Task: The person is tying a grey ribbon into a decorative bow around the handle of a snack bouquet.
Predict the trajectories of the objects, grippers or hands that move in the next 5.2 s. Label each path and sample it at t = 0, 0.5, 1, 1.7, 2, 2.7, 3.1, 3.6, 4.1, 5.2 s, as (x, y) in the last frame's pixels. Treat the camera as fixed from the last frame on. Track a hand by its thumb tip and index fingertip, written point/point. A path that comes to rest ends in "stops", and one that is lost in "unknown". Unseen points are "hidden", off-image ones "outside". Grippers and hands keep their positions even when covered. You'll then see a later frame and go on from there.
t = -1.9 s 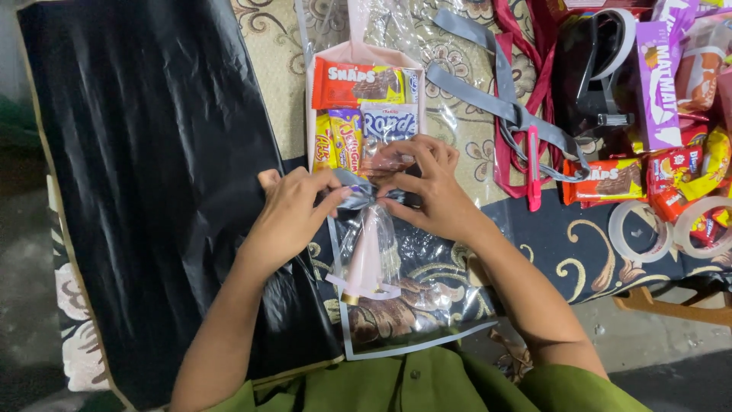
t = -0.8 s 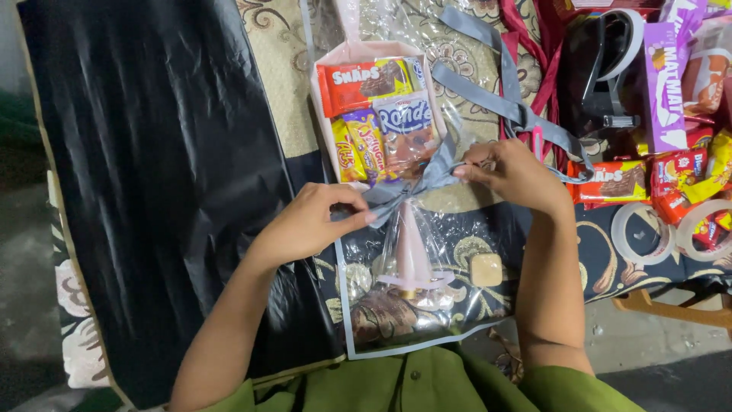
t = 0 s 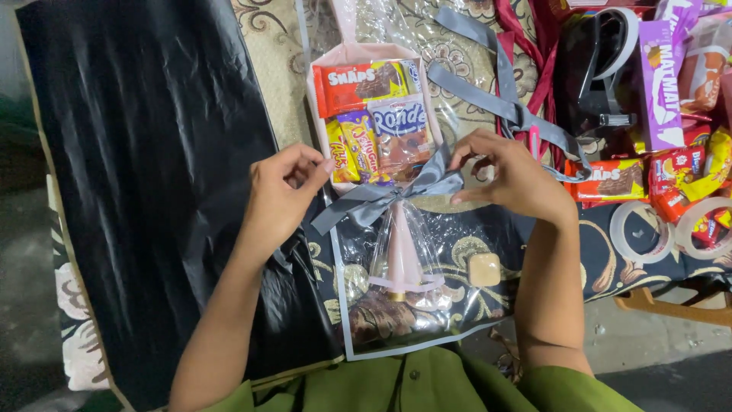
cellophane-wrapped snack bouquet: (373, 121) (373, 121) (373, 121) (373, 121) (373, 121) (373, 121) (373, 121) (373, 121) (373, 121) (387, 133)
grey ribbon bow: (396, 192) (395, 193) (395, 193) (397, 195) (398, 194) (401, 195) (401, 195) (402, 195) (403, 195) (385, 228)
left hand: (331, 165)/(326, 170) (348, 182)/(346, 167) (345, 169)/(343, 171) (379, 190)/(372, 155) (400, 218)/(388, 149) (341, 178)/(364, 152) (370, 173)/(371, 170) (386, 177)/(395, 156) (385, 175)/(394, 171) (338, 157)/(328, 129)
right hand: (449, 203)/(452, 169) (443, 168)/(448, 150) (418, 167)/(415, 154) (435, 149)/(429, 147) (432, 149)/(410, 115) (433, 182)/(431, 163) (440, 144)/(435, 142) (427, 154)/(407, 135) (417, 153)/(413, 152) (441, 138)/(428, 135)

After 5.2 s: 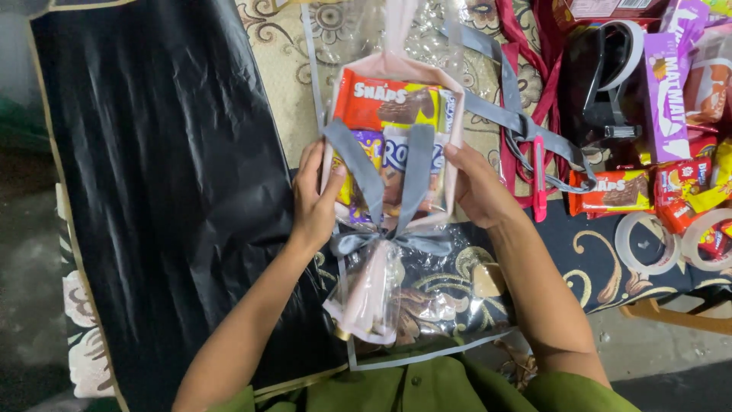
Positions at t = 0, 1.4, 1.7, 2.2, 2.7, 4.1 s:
cellophane-wrapped snack bouquet: (391, 143) (326, 113) (318, 126) (336, 145) (369, 92) (367, 94)
grey ribbon bow: (389, 237) (214, 94) (221, 85) (258, 84) (355, 18) (348, 6)
long grey ribbon: (523, 124) (523, 124) (523, 124) (523, 124) (523, 124) (493, 124)
left hand: (343, 167)/(333, 139) (219, 129)/(248, 97) (213, 119)/(248, 95) (233, 119)/(278, 107) (345, 148)/(310, 109) (337, 170)/(310, 141)
right hand: (445, 148)/(432, 145) (471, 163)/(480, 92) (500, 124)/(469, 124) (465, 190)/(417, 147) (422, 156)/(428, 125) (455, 153)/(471, 128)

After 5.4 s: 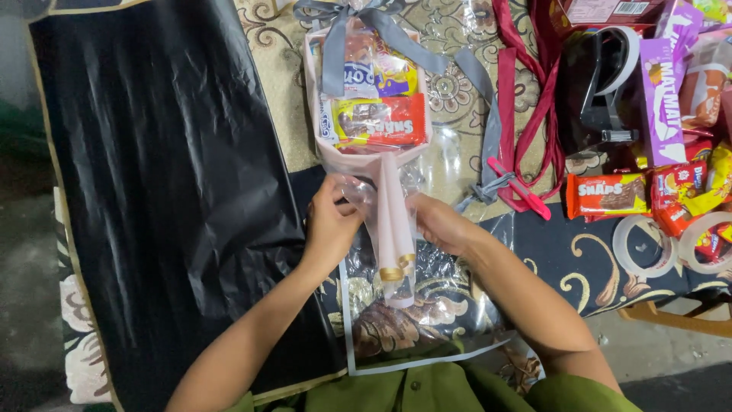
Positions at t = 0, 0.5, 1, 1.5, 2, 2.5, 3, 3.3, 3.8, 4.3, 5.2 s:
long grey ribbon: (486, 183) (334, 185) (340, 184) (339, 185) (338, 173) (339, 173) (355, 182) (354, 183) (359, 185) (395, 208) (375, 188)
pink craft knife: (519, 189) (471, 189) (485, 182) (516, 160) stops
left hand: (369, 205)/(357, 187) (216, 156)/(228, 142) (338, 199)/(334, 186) (304, 186)/(294, 168) (302, 176)/(293, 183) (308, 169)/(295, 152) (420, 229)/(420, 217) (414, 227)/(416, 229) (412, 223)/(411, 210) (404, 225)/(400, 225) (206, 276)/(320, 210)
right hand: (395, 194)/(390, 213) (487, 202)/(503, 192) (502, 176)/(498, 170) (429, 207)/(429, 196) (448, 170)/(458, 161) (461, 179)/(456, 146) (427, 211)/(420, 199) (424, 198)/(422, 179) (422, 194)/(418, 181) (434, 171)/(430, 162) (465, 142)/(470, 129)

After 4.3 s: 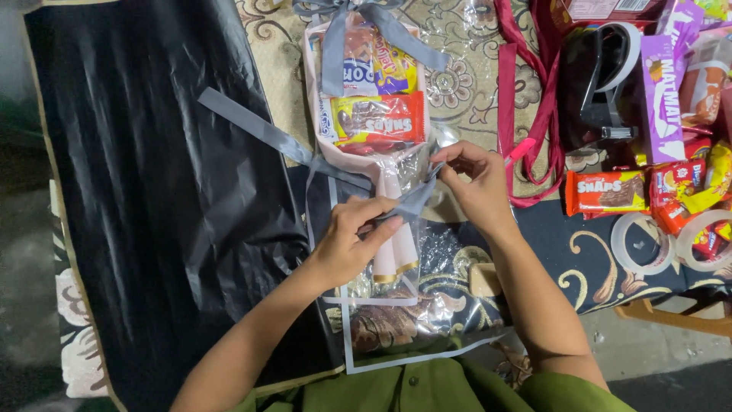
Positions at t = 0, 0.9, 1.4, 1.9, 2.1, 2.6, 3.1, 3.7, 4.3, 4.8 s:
long grey ribbon: (395, 204) (375, 184) (381, 180) (395, 168) (413, 160) (442, 159) (456, 118) (387, 82) (366, 96) (363, 139)
left hand: (404, 221)/(400, 221) (204, 270)/(319, 204) (306, 162)/(310, 135) (274, 145)/(270, 146) (207, 138)/(201, 137) (158, 45)/(147, 35) (349, 52)/(382, 35) (404, 83)/(420, 71) (312, 101)/(331, 78) (314, 175)/(303, 169)
right hand: (434, 167)/(430, 158) (465, 139)/(471, 125) (437, 162)/(434, 122) (497, 119)/(496, 110) (513, 110)/(510, 106) (506, 58)/(515, 67) (468, 87)/(489, 65) (442, 86)/(455, 7) (423, 118)/(436, 134) (442, 133)/(444, 124)

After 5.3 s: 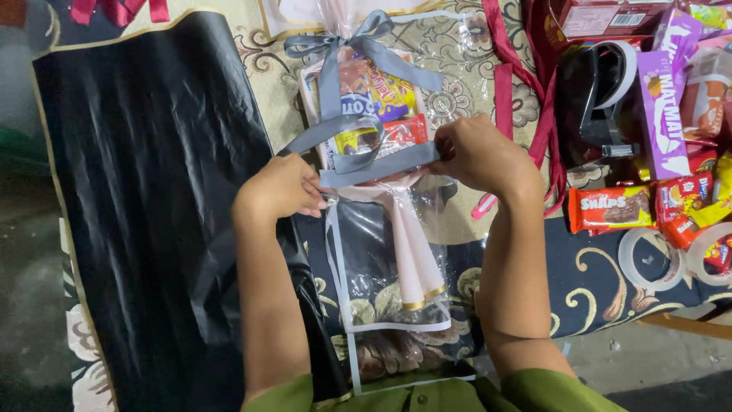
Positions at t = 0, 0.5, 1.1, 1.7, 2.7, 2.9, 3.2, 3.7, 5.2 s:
long grey ribbon: (360, 173) (362, 173) (378, 155) (385, 162) (373, 153) (387, 150) (389, 148) (389, 174) (380, 189)
left hand: (323, 210)/(318, 188) (302, 163)/(291, 154) (354, 134)/(370, 122) (366, 148)/(391, 138) (364, 149)/(384, 131) (378, 150)/(378, 133) (385, 155)/(381, 141) (368, 178)/(362, 175) (356, 196)/(351, 186)
right hand: (430, 171)/(439, 162) (434, 153)/(434, 142) (415, 139)/(414, 150) (386, 183)/(425, 99) (382, 152)/(392, 189) (377, 210)/(387, 185) (421, 157)/(418, 158) (450, 151)/(448, 169) (412, 195)/(413, 191)

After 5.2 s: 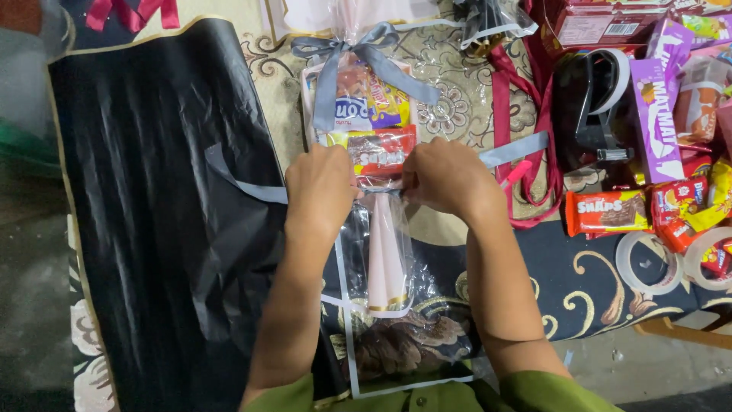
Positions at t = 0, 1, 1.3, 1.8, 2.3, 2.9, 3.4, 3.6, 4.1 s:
long grey ribbon: (380, 189) (378, 192) (375, 191) (371, 191) (360, 184) (366, 192) (373, 197) stops
left hand: (356, 195)/(351, 186) (316, 200)/(322, 206) (313, 169)/(316, 164) (360, 216)/(350, 221) (348, 225)/(348, 222) (364, 237)/(370, 231) (340, 198)/(332, 176) (319, 200)/(331, 204) (324, 222)/(328, 212)
right hand: (411, 195)/(412, 191) (452, 185)/(443, 191) (445, 170)/(439, 171) (395, 205)/(390, 194) (382, 191)/(373, 182) (379, 188)/(375, 178) (408, 212)/(411, 205) (421, 191)/(422, 196) (431, 190)/(435, 198)

